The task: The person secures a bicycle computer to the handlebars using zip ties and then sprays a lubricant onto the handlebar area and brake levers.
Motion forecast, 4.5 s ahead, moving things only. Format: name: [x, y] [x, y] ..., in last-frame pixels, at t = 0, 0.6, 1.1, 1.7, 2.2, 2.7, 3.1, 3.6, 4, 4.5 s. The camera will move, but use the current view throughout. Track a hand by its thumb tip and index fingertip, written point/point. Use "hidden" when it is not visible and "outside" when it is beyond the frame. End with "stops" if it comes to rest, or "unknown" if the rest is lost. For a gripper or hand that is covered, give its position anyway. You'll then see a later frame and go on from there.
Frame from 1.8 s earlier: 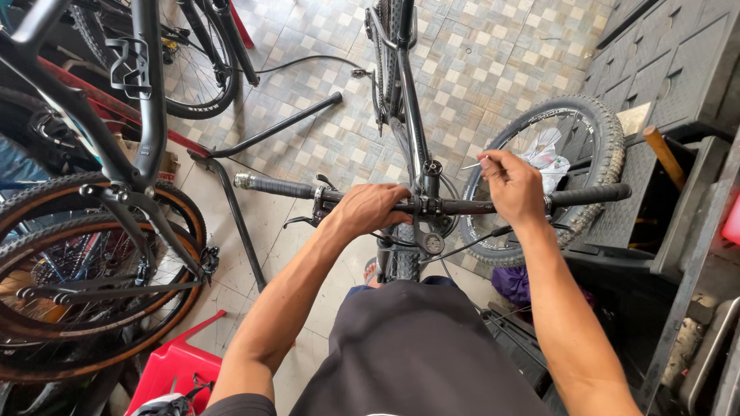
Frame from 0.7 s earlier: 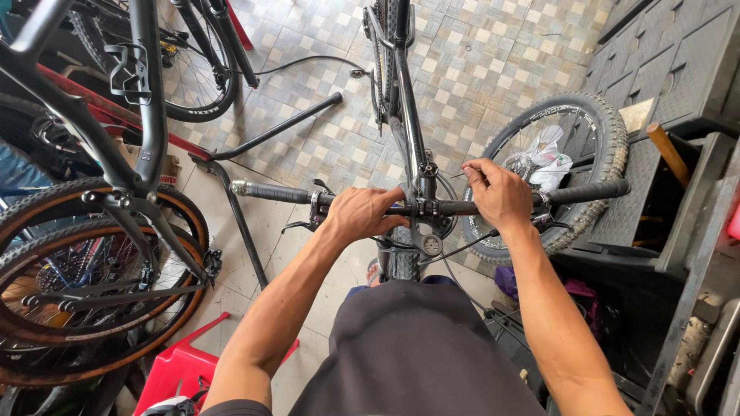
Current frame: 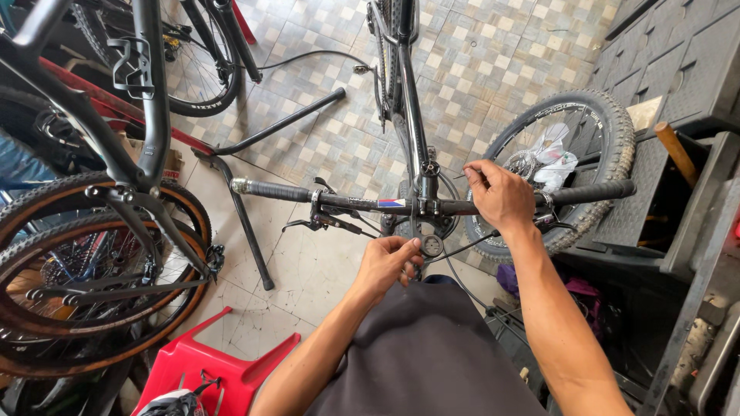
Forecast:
black mountain bike: [419, 157] [417, 154] [419, 153] [420, 152] [421, 150] [420, 151] [423, 149] [423, 148] [420, 145] [416, 130]
small silver hex key: [460, 174] [460, 172] [460, 171] [463, 171] [464, 168] [463, 169] [467, 169] [467, 169] [460, 168] [415, 181]
left hand: [417, 240]/[419, 252] [413, 238]/[414, 251] [416, 237]/[415, 251] [416, 236]/[417, 250] [417, 233]/[418, 248] [419, 228]/[419, 243] [421, 221]/[414, 244] [423, 220]/[416, 243] [403, 199]/[393, 204] [406, 185]/[409, 178]
right hand: [467, 171]/[469, 168] [464, 168]/[467, 167] [466, 167]/[468, 166] [469, 166]/[470, 165] [469, 164]/[470, 161] [468, 164]/[472, 162] [472, 164]/[474, 163] [472, 162]/[475, 161] [468, 168]/[466, 162] [424, 185]/[420, 176]

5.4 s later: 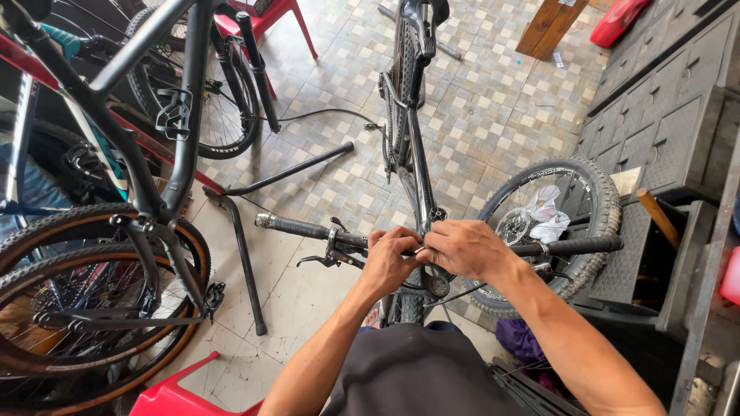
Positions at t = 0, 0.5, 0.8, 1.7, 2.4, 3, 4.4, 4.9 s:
black mountain bike: [422, 191] [421, 192] [419, 189] [418, 186] [416, 187] [402, 184] stops
right hand: [418, 257]/[435, 247] [420, 260]/[427, 252] [415, 253]/[430, 246] [411, 251]/[427, 247] [403, 249]/[422, 248] [402, 249]/[417, 249] [414, 251]/[418, 239] [418, 251]/[418, 241]

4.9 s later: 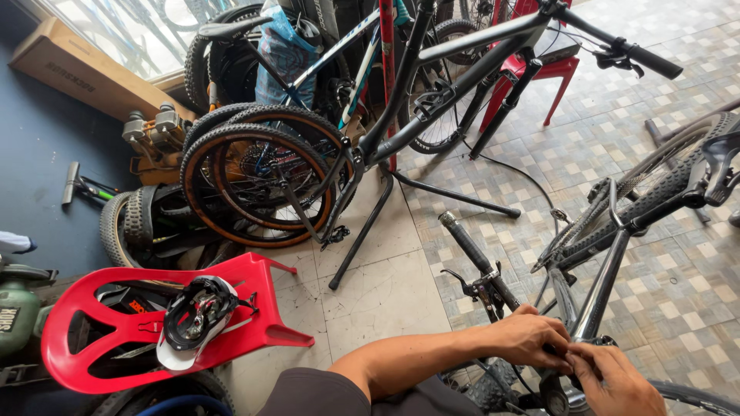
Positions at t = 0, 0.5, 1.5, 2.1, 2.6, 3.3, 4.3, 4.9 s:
black mountain bike: [601, 289] [617, 324] [631, 317] [630, 316] [630, 317] [631, 313] [634, 310] [628, 315]
small silver hex key: hidden hidden hidden hidden hidden hidden [582, 355] [675, 393]
left hand: [564, 375]/[569, 365] [576, 386]/[580, 379] [588, 377]/[585, 368] [584, 376]/[585, 366] [576, 372]/[582, 368] [577, 368]/[584, 361] [576, 362]/[591, 354] [559, 371]/[585, 339]
right hand: [571, 359]/[576, 350] [601, 372]/[604, 362] [610, 370]/[614, 361] [596, 370]/[605, 363] [590, 374]/[593, 365] [582, 374]/[576, 372] [582, 368]/[583, 358] [660, 387]/[660, 377]

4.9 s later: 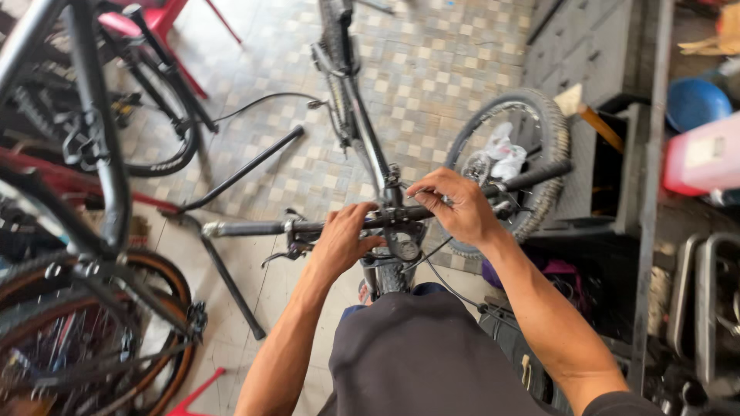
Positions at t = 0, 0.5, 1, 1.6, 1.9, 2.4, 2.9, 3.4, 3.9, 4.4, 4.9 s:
black mountain bike: [376, 162] [428, 157] [556, 181] [613, 199] [603, 203] [461, 179] [365, 175] [369, 132] [369, 127] [380, 128] [383, 121]
small silver hex key: [425, 193] [642, 278] hidden hidden hidden hidden hidden hidden hidden hidden hidden
black bicycle computer: hidden [739, 330] [739, 330] [739, 330] [739, 330] outside outside [496, 146] [441, 183] [435, 199] [449, 184]
left hand: [383, 244]/[375, 206] [494, 258]/[497, 230] [582, 288]/[585, 266] [625, 315]/[627, 294] [626, 324]/[627, 303] [551, 291]/[544, 272] [448, 253]/[443, 233] [402, 223]/[382, 225] [410, 203]/[408, 180] [407, 204]/[410, 178] [415, 200]/[418, 181]
right hand: [417, 199]/[412, 193] [662, 255]/[667, 245] outside outside outside [732, 363]/outside outside [475, 174]/[504, 115] [424, 218]/[431, 156] [426, 229]/[425, 173] [444, 212]/[440, 158]

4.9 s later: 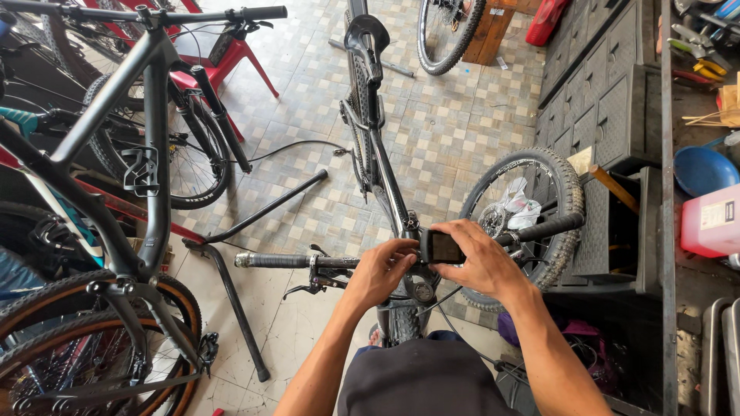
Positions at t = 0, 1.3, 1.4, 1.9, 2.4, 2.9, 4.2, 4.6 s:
black bicycle computer: [442, 247] [444, 237] [442, 238] [437, 238] [423, 243] [431, 235] [429, 229] [435, 275]
left hand: [413, 257]/[416, 242] [416, 260]/[417, 238] [417, 259]/[417, 235] [421, 261]/[418, 233] [419, 245]/[412, 221] [414, 244]/[410, 220] [404, 263]/[403, 242] [405, 267]/[402, 241]
right hand: [436, 269]/[434, 226] [432, 260]/[441, 215] [432, 262]/[440, 218] [427, 263]/[431, 218] [428, 269]/[419, 220] [423, 258]/[428, 214] [429, 249]/[424, 212] [444, 297]/[424, 261]

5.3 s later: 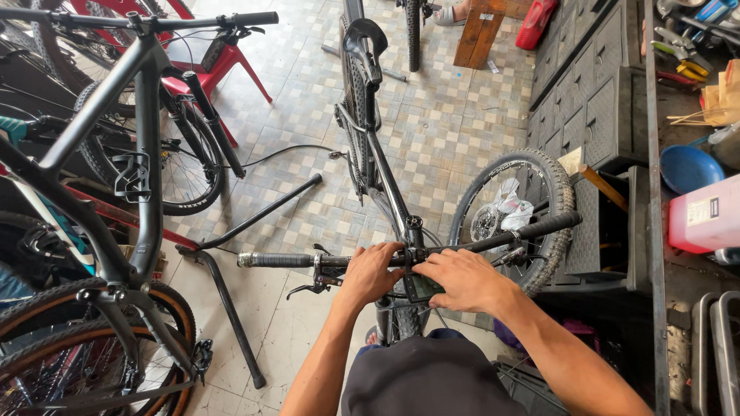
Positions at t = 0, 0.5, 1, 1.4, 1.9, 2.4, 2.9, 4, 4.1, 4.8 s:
black mountain bike: [393, 199] [394, 197] [395, 194] [397, 197] [394, 200] [390, 216] [388, 212] [383, 194] [381, 195] [395, 212]
black bicycle computer: [423, 285] [419, 279] [419, 280] [426, 290] [424, 304] [438, 352] stops
left hand: [402, 271]/[401, 246] [403, 273]/[401, 246] [403, 272]/[401, 247] [401, 273]/[400, 247] [399, 277]/[398, 249] [308, 279]/[285, 245] [300, 253]/[274, 267] [293, 234]/[270, 249] [294, 234]/[271, 249] [370, 280]/[348, 254]
right hand: [431, 306]/[417, 269] [413, 290]/[432, 252] [408, 286]/[433, 244] [445, 317]/[410, 275] [430, 325]/[403, 276] [510, 297]/[510, 232] [504, 292]/[515, 244] [491, 263]/[500, 218] [490, 264]/[501, 218] [462, 278]/[473, 242]

